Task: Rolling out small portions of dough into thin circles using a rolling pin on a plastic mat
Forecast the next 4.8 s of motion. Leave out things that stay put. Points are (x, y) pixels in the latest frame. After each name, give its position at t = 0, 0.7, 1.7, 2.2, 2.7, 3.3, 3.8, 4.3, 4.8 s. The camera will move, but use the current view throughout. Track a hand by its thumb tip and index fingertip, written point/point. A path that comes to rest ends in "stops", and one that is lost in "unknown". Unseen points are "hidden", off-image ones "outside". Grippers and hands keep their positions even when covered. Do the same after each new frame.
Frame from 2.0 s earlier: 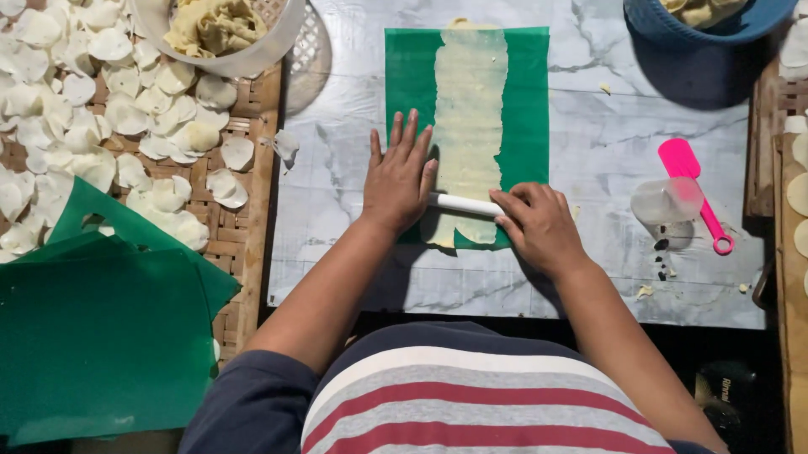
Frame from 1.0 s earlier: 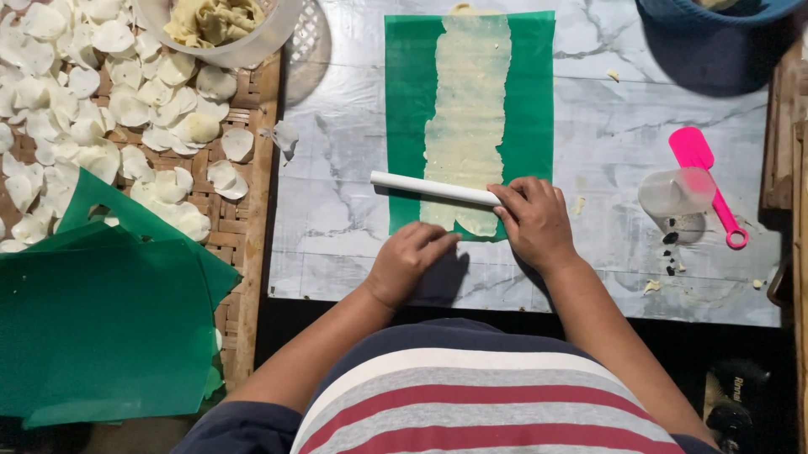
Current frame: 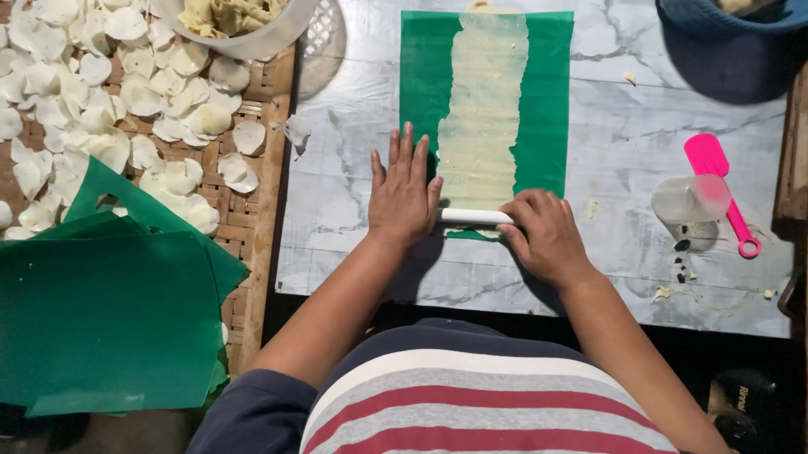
white rolling pin: (470, 217) (467, 213) (467, 264) (563, 164) (571, 151) (571, 146) (571, 145) (572, 160) (572, 160)
small lump of yellow dough: hidden hidden hidden hidden hidden outside outside outside (450, 112)
left hand: (438, 177)/(424, 138) (433, 176)/(418, 131) (438, 266)/(435, 226) (283, 86)/(253, 29) outside outside outside outside (420, 65)/(423, 39)
right hand: (500, 227)/(504, 211) (497, 189)/(518, 154) (505, 274)/(492, 251) (572, 215)/(585, 188) (575, 194)/(590, 169) (573, 187)/(586, 162) (571, 185)/(587, 161) (513, 117)/(515, 85) (460, 100)/(455, 77)

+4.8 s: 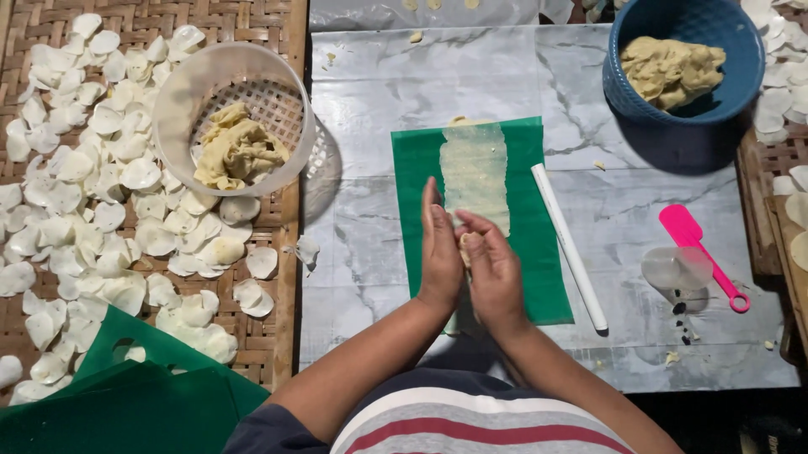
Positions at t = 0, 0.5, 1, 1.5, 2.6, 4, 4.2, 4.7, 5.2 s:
white rolling pin: (568, 246) (568, 246) (568, 246) (568, 246) (579, 232) (446, 300) (453, 299) (447, 303) (448, 309)
small lump of yellow dough: (466, 247) (478, 264) (490, 282) (477, 305) (433, 296) stops
left hand: (434, 210)/(429, 179) (464, 259)/(463, 219) (486, 293)/(480, 242) (469, 300)/(481, 287) (388, 295)/(377, 274) (389, 274)/(368, 238) (391, 275)/(374, 242) (398, 263)/(373, 231) (395, 284)/(376, 248)
right hand: (472, 234)/(463, 210) (503, 252)/(491, 199) (519, 247)/(495, 205) (529, 270)/(510, 237) (605, 296)/(613, 280) (465, 285)/(478, 245) (466, 313)/(473, 290) (461, 312)/(465, 294) (476, 284)/(482, 246)

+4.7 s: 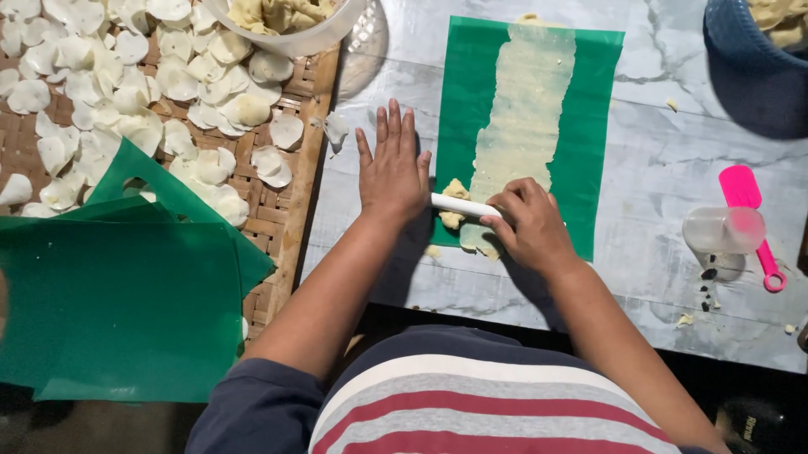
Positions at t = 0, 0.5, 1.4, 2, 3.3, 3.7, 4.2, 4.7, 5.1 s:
white rolling pin: (470, 208) (469, 213) (467, 229) (468, 229) (457, 199) (462, 180) (454, 201) (467, 180) (471, 157)
left hand: (429, 151)/(409, 112) (420, 175)/(409, 131) (419, 193)/(411, 149) (413, 196)/(400, 151) (412, 146)/(398, 104) (418, 103)/(403, 58) (417, 147)/(392, 106) (434, 160)/(423, 123) (439, 110)/(431, 70)
right hand: (483, 219)/(491, 203) (506, 192)/(522, 152) (503, 217)/(527, 179) (498, 210)/(527, 176) (491, 170)/(514, 132) (498, 129)/(524, 89) (488, 177)/(515, 136) (499, 172)/(521, 141) (503, 126)/(522, 89)

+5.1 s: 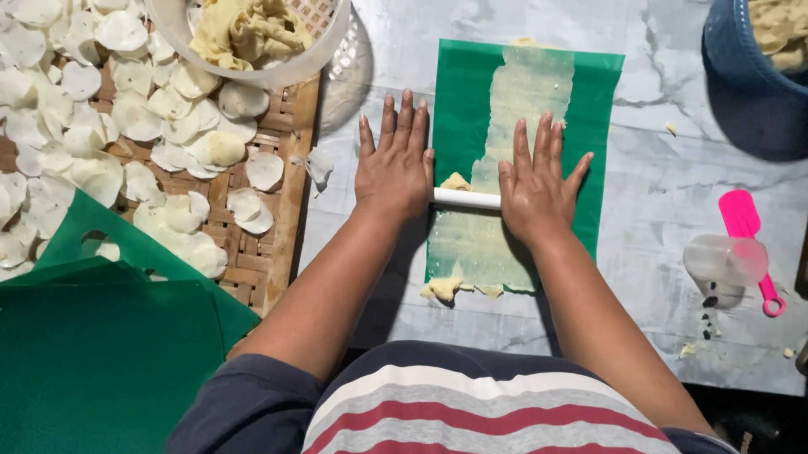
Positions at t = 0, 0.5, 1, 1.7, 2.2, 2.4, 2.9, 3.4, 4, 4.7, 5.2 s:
white rolling pin: (470, 199) (470, 184) (461, 235) (468, 179) (472, 169) (474, 177) (473, 156) (479, 133) (463, 167) (468, 177) (457, 204)
left hand: (433, 149)/(422, 105) (425, 115)/(407, 65) (421, 224)/(410, 181) (429, 114)/(417, 65) (432, 86)/(421, 41) (424, 150)/(423, 109) (434, 130)/(430, 86) (446, 77)/(441, 26) (431, 155)/(423, 108) (434, 170)/(423, 124) (421, 219)/(415, 174)
right hand: (502, 164)/(521, 123) (507, 129)/(533, 86) (498, 233)/(522, 193) (504, 129)/(526, 80) (523, 100)/(532, 77) (528, 153)/(537, 119) (517, 138)/(536, 97) (518, 89)/(547, 45) (507, 169)/(531, 130) (496, 187)/(526, 145) (475, 247)/(510, 204)

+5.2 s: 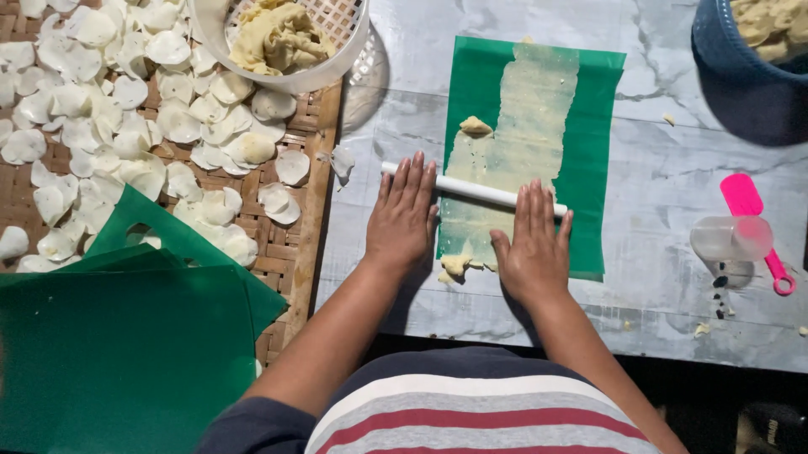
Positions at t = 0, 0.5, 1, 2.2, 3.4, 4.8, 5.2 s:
white rolling pin: (473, 190) (476, 215) (466, 254) (497, 124) (497, 96) (490, 150) (492, 139)
left hand: (440, 206)/(433, 164) (429, 188)/(420, 170) (432, 238)/(423, 198) (444, 113)/(451, 101) (469, 73)/(459, 32) (473, 124)/(480, 105) (454, 143)/(456, 123)
right hand: (491, 231)/(522, 188) (524, 215)/(533, 211) (499, 246)/(511, 210) (534, 151)/(533, 113) (530, 85)/(552, 46) (521, 165)/(522, 150) (526, 152)/(528, 136)

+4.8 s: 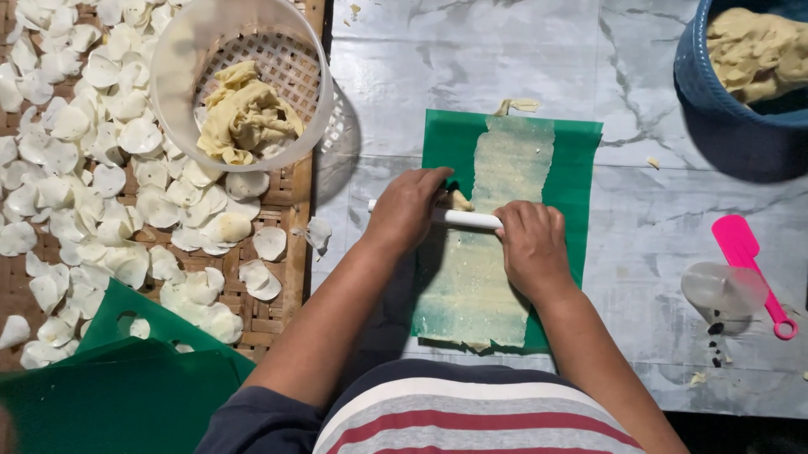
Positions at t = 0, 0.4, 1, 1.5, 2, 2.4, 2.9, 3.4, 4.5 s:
white rolling pin: (463, 218) (463, 210) (465, 202) (464, 200) (460, 235) (460, 210) (450, 232) (455, 240) (453, 230)
left hand: (444, 194)/(450, 175) (426, 215)/(426, 197) (429, 191)/(426, 156) (436, 174)/(424, 129) (428, 232)/(421, 193) (432, 180)/(420, 140) (410, 231)/(411, 221) (416, 225)/(400, 192) (410, 202)/(393, 160)
right hand: (497, 231)/(496, 215) (499, 222)/(500, 206) (479, 214)/(495, 168) (474, 199)/(497, 152) (471, 262)/(491, 214) (469, 207)/(491, 161) (491, 243)/(487, 224) (486, 231)/(500, 193) (481, 211)/(498, 165)

